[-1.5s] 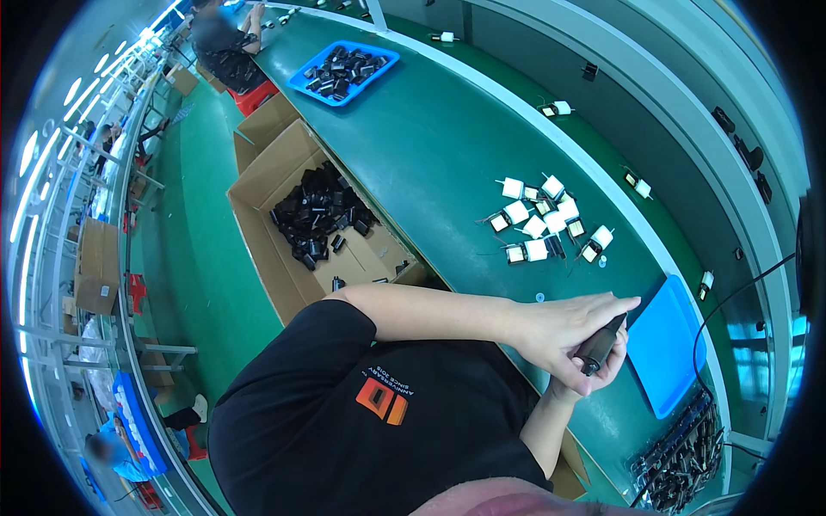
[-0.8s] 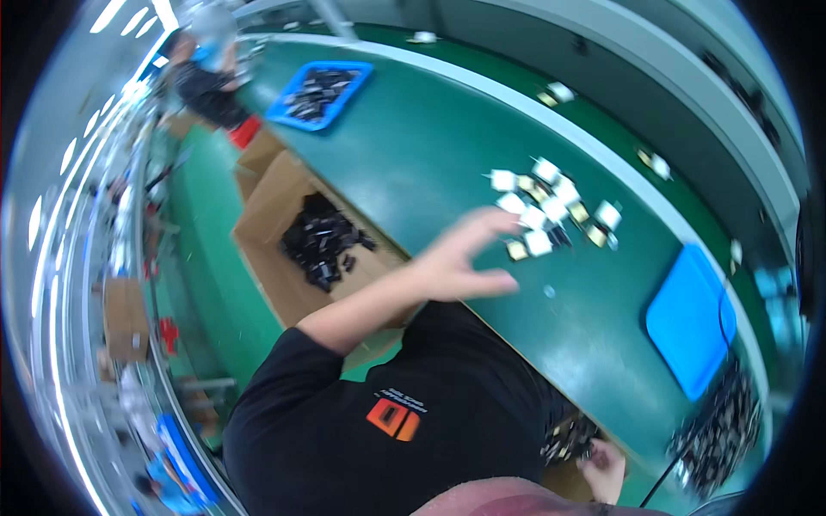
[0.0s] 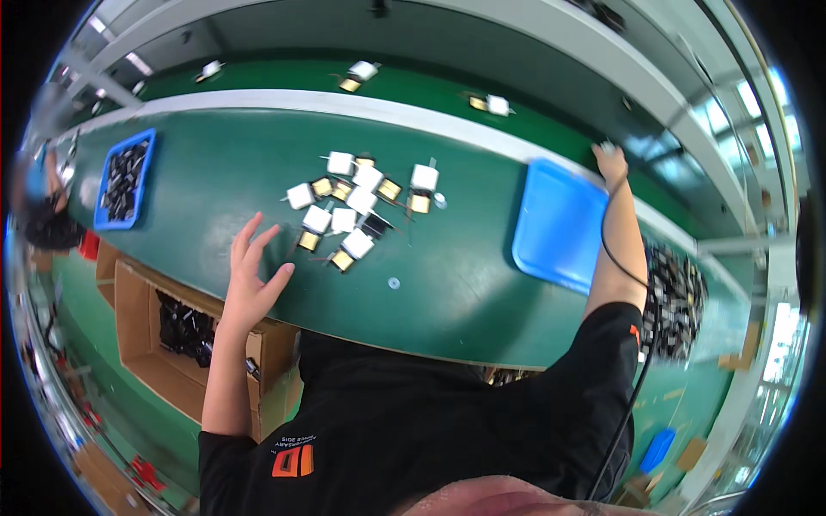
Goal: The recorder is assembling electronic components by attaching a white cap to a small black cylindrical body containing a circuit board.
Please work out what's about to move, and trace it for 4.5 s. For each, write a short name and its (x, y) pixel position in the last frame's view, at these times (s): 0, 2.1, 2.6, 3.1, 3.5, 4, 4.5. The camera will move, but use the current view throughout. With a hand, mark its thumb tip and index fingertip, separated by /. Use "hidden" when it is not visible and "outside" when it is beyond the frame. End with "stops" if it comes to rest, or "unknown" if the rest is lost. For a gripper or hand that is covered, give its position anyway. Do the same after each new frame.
white-capped battery core: (607, 148) (356, 181) stops
white-capped battery core: (490, 104) (407, 269) (428, 284) (416, 339) (431, 343) (433, 327) hidden
translucent black shell: hidden (245, 318) (186, 314) (351, 308) (390, 319) (397, 309) (463, 326)
left hand: (282, 265)/(273, 227) (251, 324)/(247, 306) (197, 321)/(184, 295) (350, 319)/(351, 291) (386, 333)/(409, 300) (402, 330)/(414, 289) (449, 348)/(470, 310)
right hand: (598, 147)/(615, 143) (430, 270)/(433, 241) (447, 285)/(452, 253) (419, 334)/(435, 310) (429, 333)/(435, 311) (423, 324)/(431, 295) (475, 302)/(457, 281)

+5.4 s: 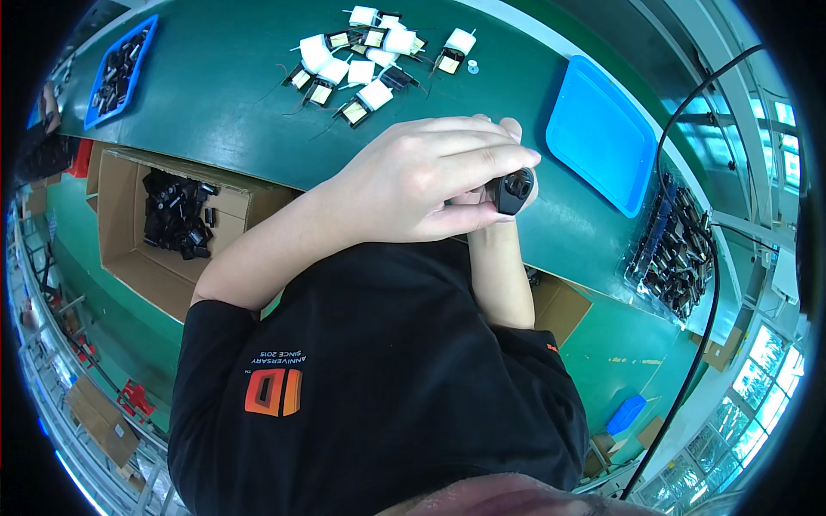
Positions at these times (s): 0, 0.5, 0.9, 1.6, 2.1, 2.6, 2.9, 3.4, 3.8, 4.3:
white-capped battery core: hidden hidden hidden hidden hidden hidden hidden (492, 130) (505, 256) hidden
translucent black shell: (512, 188) (509, 184) (507, 183) (503, 175) (502, 177) (483, 157) (478, 166) (507, 175) (519, 282) hidden
left hand: (501, 211)/(533, 161) (497, 206)/(532, 157) (484, 203)/(527, 149) (482, 201)/(521, 146) (486, 205)/(521, 150) (471, 185)/(502, 129) (463, 173)/(493, 120) (503, 239)/(513, 77) (378, 220)/(377, 119) (253, 212)/(246, 203)
right hand: (518, 164)/(511, 147) (513, 156)/(505, 143) (513, 153)/(504, 137) (514, 153)/(507, 143) (510, 152)/(503, 143) (522, 170)/(515, 119) (444, 189)/(492, 92) (499, 217)/(508, 119) (518, 309)/(521, 244) (539, 146)/(531, 134)

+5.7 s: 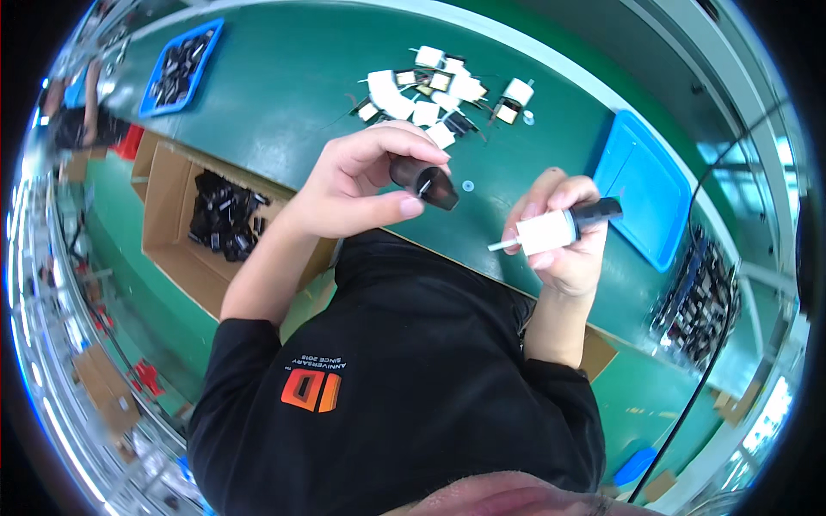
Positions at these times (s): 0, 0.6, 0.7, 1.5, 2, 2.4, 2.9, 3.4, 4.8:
white-capped battery core: (565, 226) (558, 207) (558, 206) (547, 219) hidden hidden hidden hidden hidden
translucent black shell: (425, 182) (487, 194) (489, 194) (526, 226) (558, 236) (558, 239) (552, 233) (554, 240) (546, 227)
left hand: (412, 214)/(437, 161) (486, 220)/(513, 175) (490, 220)/(514, 174) (519, 253)/(561, 197) (542, 254)/(575, 216) (542, 252)/(570, 216) (542, 252)/(566, 212) (534, 255)/(573, 215) (525, 244)/(564, 205)
right hand: (525, 267)/(549, 198) (509, 225)/(549, 186) (509, 224)/(549, 186) (549, 225)/(547, 190) (555, 222)/(542, 182) (558, 216)/(536, 180) (547, 212)/(529, 180) (554, 218)/(553, 177) (551, 215)/(545, 177)

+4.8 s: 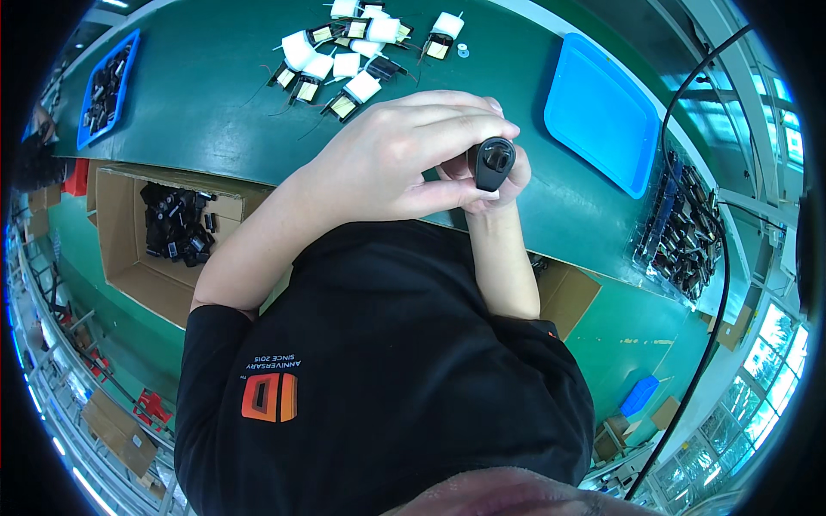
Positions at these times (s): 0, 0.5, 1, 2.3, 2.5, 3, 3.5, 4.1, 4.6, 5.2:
white-capped battery core: hidden hidden hidden (466, 93) (482, 95) (498, 203) hidden hidden hidden hidden
translucent black shell: (493, 163) (498, 160) (495, 162) (488, 145) (499, 143) (512, 238) hidden hidden hidden hidden
white-capped battery core: hidden hidden hidden outside outside outside outside outside (224, 24) (429, 119)
translucent black shell: hidden hidden hidden hidden hidden hidden hidden (290, 212) (188, 213) (350, 130)
left hand: (471, 185)/(509, 133) (493, 186)/(504, 129) (487, 188)/(504, 128) (465, 181)/(475, 45) (493, 220)/(479, 42) (420, 230)/(417, 84) (232, 227)/(222, 217) (300, 225)/(292, 220) (204, 218)/(187, 211) (350, 159)/(334, 97)
right hand: (498, 148)/(485, 108) (495, 138)/(479, 104) (499, 137)/(481, 105) (471, 190)/(482, 88) (487, 190)/(489, 90) (503, 263)/(513, 202) (577, 61)/(582, 62) outside (553, 122)/(568, 79) (424, 154)/(433, 108)

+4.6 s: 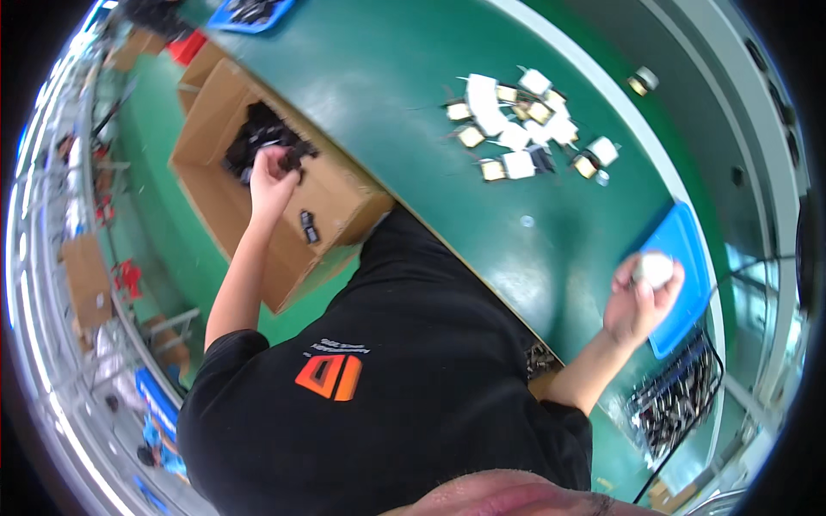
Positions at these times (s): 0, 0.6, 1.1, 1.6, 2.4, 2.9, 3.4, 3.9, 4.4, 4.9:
white-capped battery core: (653, 271) (608, 283) (641, 312) (637, 305) hidden hidden hidden (661, 325) hidden hidden
translucent black shell: (289, 160) (523, 221) (560, 242) (559, 250) (597, 309) (598, 309) (590, 291) (616, 308) (549, 389) hidden
white-capped battery core: (641, 81) (641, 81) (641, 81) (641, 81) (641, 81) (641, 81) (641, 81) (641, 81) (641, 81) (712, 202)
left hand: (301, 172)/(289, 157) (505, 239)/(531, 193) (537, 244)/(576, 227) (531, 259)/(576, 238) (586, 325)/(629, 302) (587, 326)/(628, 303) (577, 307)/(616, 286) (571, 347)/(654, 232) (315, 156)/(325, 141) (309, 244)/(309, 234)
right hand: (639, 281)/(665, 254) (557, 268)/(585, 244) (586, 284)/(602, 263) (580, 277)/(591, 256) (613, 287)/(612, 265) (611, 289)/(611, 270) (626, 294)/(628, 240) (587, 345)/(631, 259) (540, 405)/(559, 371) (714, 201)/(711, 206)

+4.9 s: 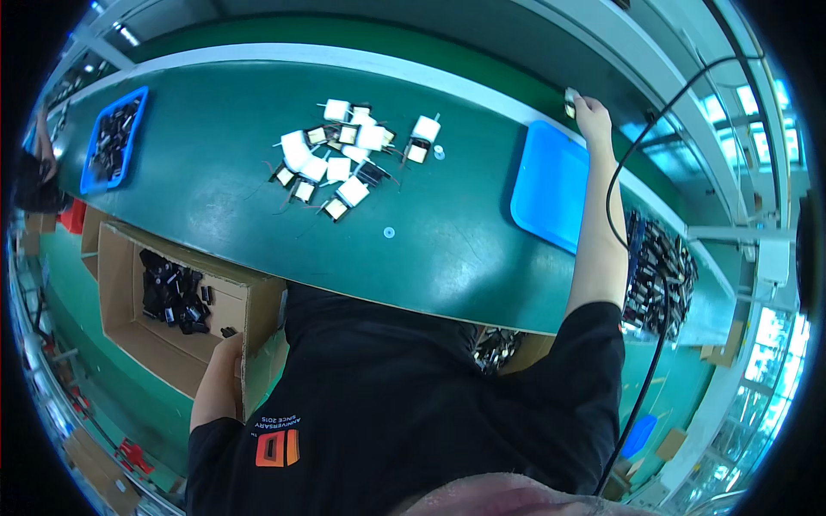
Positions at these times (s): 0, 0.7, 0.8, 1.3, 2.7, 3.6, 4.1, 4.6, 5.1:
white-capped battery core: (572, 103) (498, 117) (467, 171) (379, 290) (443, 279) (442, 275) (452, 286) hidden hidden
translucent black shell: hidden (200, 300) (175, 294) (292, 229) (396, 247) (402, 247) (436, 265) (466, 271) (468, 273)
left hand: (253, 346)/(249, 337) (200, 290)/(203, 295) (167, 275)/(179, 282) (313, 253)/(283, 198) (408, 260)/(414, 233) (419, 264)/(418, 234) (442, 299)/(467, 242) (475, 302)/(486, 255) (472, 301)/(487, 253)
right hand: (578, 100)/(579, 107) (526, 126)/(528, 105) (522, 163)/(519, 138) (478, 240)/(464, 196) (438, 259)/(435, 235) (434, 262)/(437, 236) (466, 248)/(455, 223) (454, 227)/(426, 213) (465, 246)/(438, 227)

